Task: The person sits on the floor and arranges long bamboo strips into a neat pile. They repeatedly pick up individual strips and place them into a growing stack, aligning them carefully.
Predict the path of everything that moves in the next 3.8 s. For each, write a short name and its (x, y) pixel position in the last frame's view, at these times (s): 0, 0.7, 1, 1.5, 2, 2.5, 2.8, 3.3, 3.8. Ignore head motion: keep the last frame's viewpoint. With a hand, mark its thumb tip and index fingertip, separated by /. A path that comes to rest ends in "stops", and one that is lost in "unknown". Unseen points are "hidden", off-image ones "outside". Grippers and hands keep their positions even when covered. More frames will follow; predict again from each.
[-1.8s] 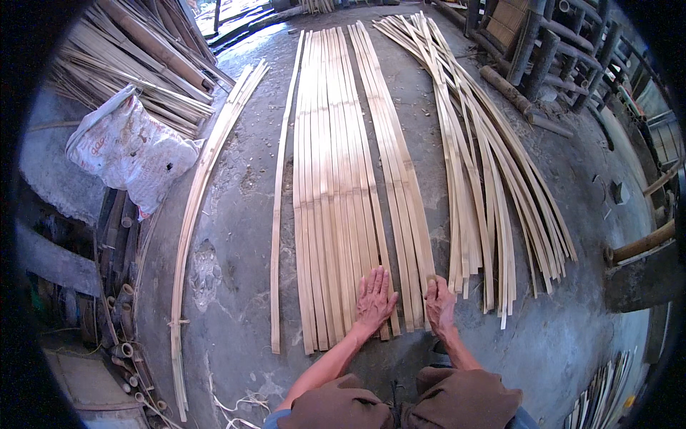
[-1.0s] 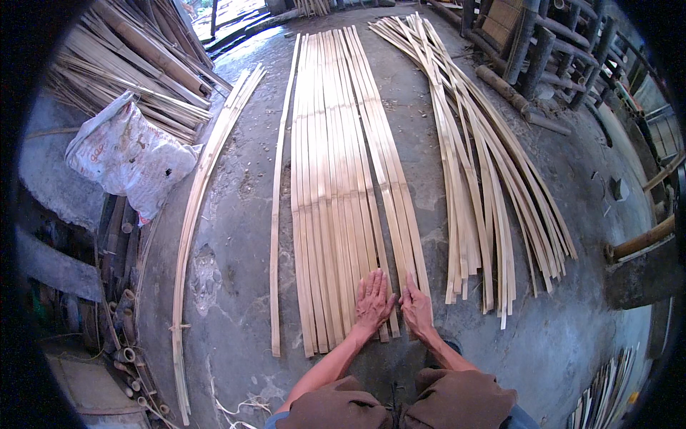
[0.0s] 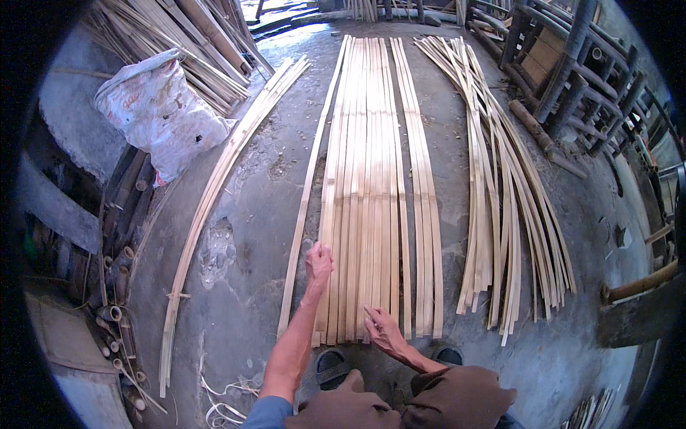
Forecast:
long pale bamboo strip: (329, 184) (318, 187) (318, 189) (319, 190) (320, 194) (320, 198) (319, 200) (319, 187) (325, 189)
left hand: (326, 245)/(329, 251) (311, 254)/(310, 250) (314, 260)/(305, 252) (315, 263)/(306, 261) (320, 269)/(310, 261) (319, 264)/(307, 257) (318, 269)/(306, 260) (312, 257)/(309, 254) (319, 268)/(312, 264)
right hand: (367, 321)/(365, 305) (377, 327)/(374, 320) (377, 328)/(374, 322) (379, 327)/(375, 322) (380, 327)/(377, 322) (382, 326)/(379, 321) (381, 326)/(377, 321) (386, 294)/(387, 289) (325, 305)/(327, 299)

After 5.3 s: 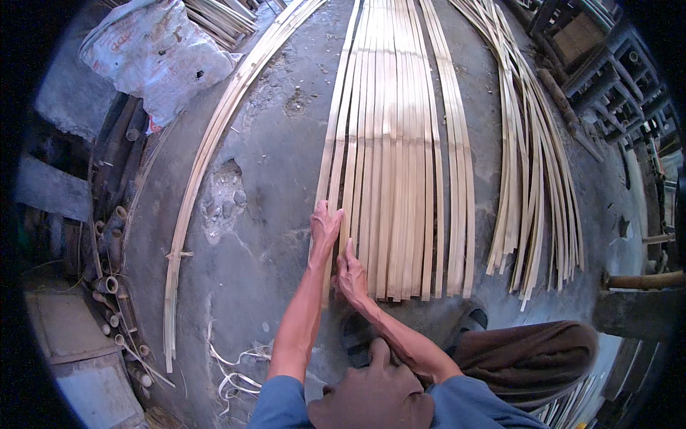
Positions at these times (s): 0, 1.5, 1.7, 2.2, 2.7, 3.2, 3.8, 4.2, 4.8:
long narrow bamboo strip: (329, 142) (329, 142) (329, 142) (329, 142) (329, 142) (329, 129) (328, 125) (308, 129) (304, 135)
long pale bamboo strip: (341, 142) (342, 137) (343, 138) (347, 135) (344, 134) (344, 134) (338, 126) (332, 132) (332, 132)
long pale bamboo strip: (452, 145) (452, 145) (452, 145) (452, 145) (453, 145) (456, 141) (422, 118) (354, 125) (336, 133)
left hand: (341, 211)/(328, 205) (341, 200)/(330, 193) (343, 200)/(330, 190) (340, 200)/(329, 191) (342, 204)/(329, 194) (329, 198)/(326, 198) (326, 186)/(319, 189) (303, 193)/(298, 197) (341, 196)/(335, 190)
right hand: (340, 260)/(351, 239) (342, 264)/(346, 234) (345, 268)/(345, 239) (346, 262)/(348, 234) (447, 241)/(456, 232) (447, 238)/(458, 231) (419, 225)/(423, 218) (347, 231)/(349, 225) (330, 245)/(339, 238)

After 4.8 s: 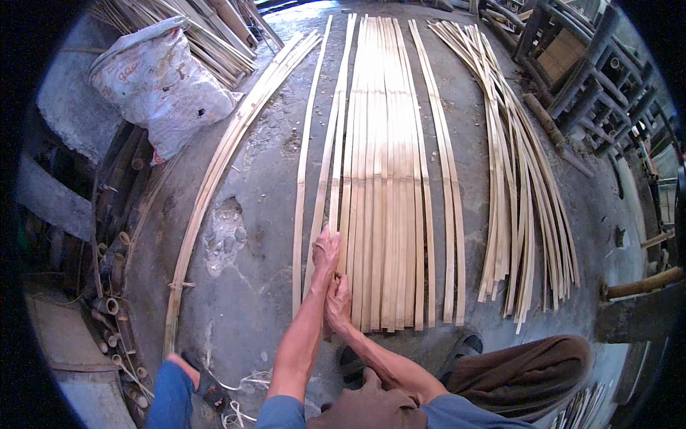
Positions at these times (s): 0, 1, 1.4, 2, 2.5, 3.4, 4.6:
long narrow bamboo strip: (301, 177) (301, 177) (301, 177) (301, 177) (312, 175) (329, 178) (332, 184)
long pale bamboo strip: (323, 177) (323, 177) (323, 177) (323, 177) (323, 177) (338, 178) (347, 182)
long pale bamboo strip: (336, 175) (343, 173) (345, 177) (356, 173) (450, 163) (467, 179) (471, 182)
left hand: (340, 234)/(335, 228) (340, 238)/(331, 228) (343, 236)/(333, 227) (310, 236)/(296, 228) (309, 232)/(305, 233) (336, 240)/(326, 238) (346, 236)/(334, 225)
right hand: (330, 279)/(338, 272) (327, 285)/(331, 275) (330, 283)/(330, 277) (352, 272)/(363, 255) (442, 246)/(448, 234) (466, 265)/(476, 256) (467, 268)/(478, 257)

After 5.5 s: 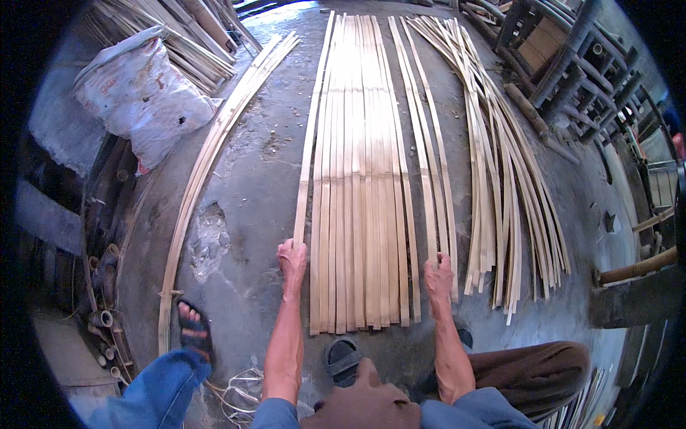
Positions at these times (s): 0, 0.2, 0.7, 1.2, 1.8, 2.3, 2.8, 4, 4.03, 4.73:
long narrow bamboo strip: (304, 176) (300, 170) (278, 179) stops
long pale bamboo strip: (424, 173) (432, 167) (333, 157) (304, 174) (303, 180) (306, 181) (307, 174) (286, 179) (285, 178) (280, 178)
long pale bamboo strip: (435, 174) (435, 174) (435, 174) (435, 174) (435, 174) (435, 174) (437, 175) (411, 158) (405, 153) (303, 170)
left hand: (298, 245)/(290, 241) (298, 236)/(294, 235) (277, 233)/(267, 228) (309, 233)/(296, 224) (308, 244)/(295, 234) (310, 243)/(296, 234) (308, 243)/(293, 232) (293, 236)/(281, 228) (292, 236)/(280, 228) (312, 229)/(304, 221)
right hand: (430, 259)/(439, 252) (434, 253)/(440, 246) (336, 254)/(345, 238) (309, 273)/(307, 264) (357, 274)/(353, 268) (421, 258)/(421, 251) (439, 269)/(449, 256) (423, 257)/(430, 249) (415, 256)/(422, 248) (310, 263)/(308, 258)

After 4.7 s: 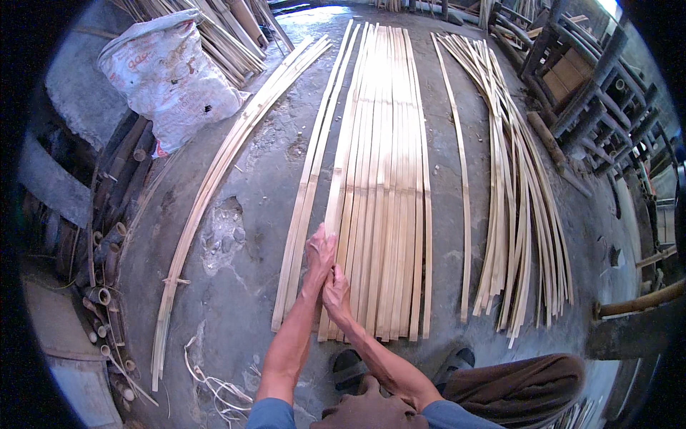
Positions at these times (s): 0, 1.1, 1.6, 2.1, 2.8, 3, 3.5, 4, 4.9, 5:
long pale bamboo strip: (338, 175) (344, 188) (355, 183) (357, 177) (368, 180) (371, 186) (367, 186) (372, 184) (366, 186) (366, 186)
left hand: (335, 235)/(328, 225) (333, 250)/(322, 236) (344, 242)/(332, 226) (338, 253)/(326, 238) (354, 265)/(356, 245) (355, 265)/(357, 245) (351, 264)/(351, 242) (352, 261)/(346, 242) (347, 257)/(331, 240) (346, 257)/(331, 241)
right hand: (329, 268)/(328, 263) (338, 304)/(335, 300) (336, 285)/(334, 287) (342, 281)/(340, 290) (353, 287)/(361, 274) (354, 289)/(368, 274) (352, 290)/(363, 274) (358, 290)/(371, 272) (351, 293)/(365, 274) (349, 293)/(363, 275)

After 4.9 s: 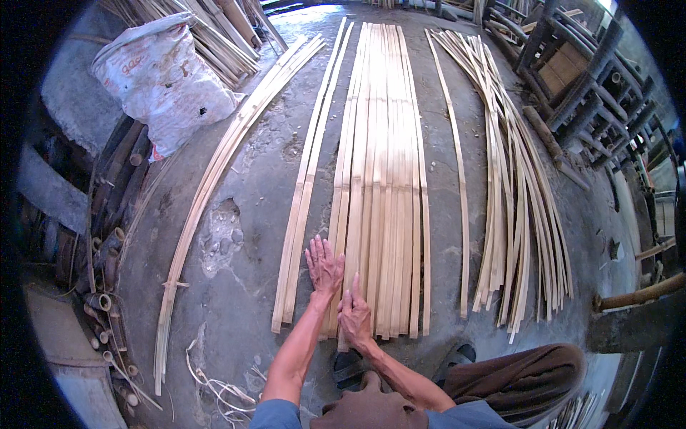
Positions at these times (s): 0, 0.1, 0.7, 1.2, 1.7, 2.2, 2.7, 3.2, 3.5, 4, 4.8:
left hand: (341, 256)/(325, 240) (341, 256)/(325, 241) (341, 251)/(328, 241) (342, 247)/(328, 240) (343, 244)/(333, 240) (344, 241)/(334, 240) (341, 231)/(340, 236) (332, 238)/(328, 239) (330, 239)/(327, 238) (331, 237)/(321, 230) (342, 247)/(339, 228)

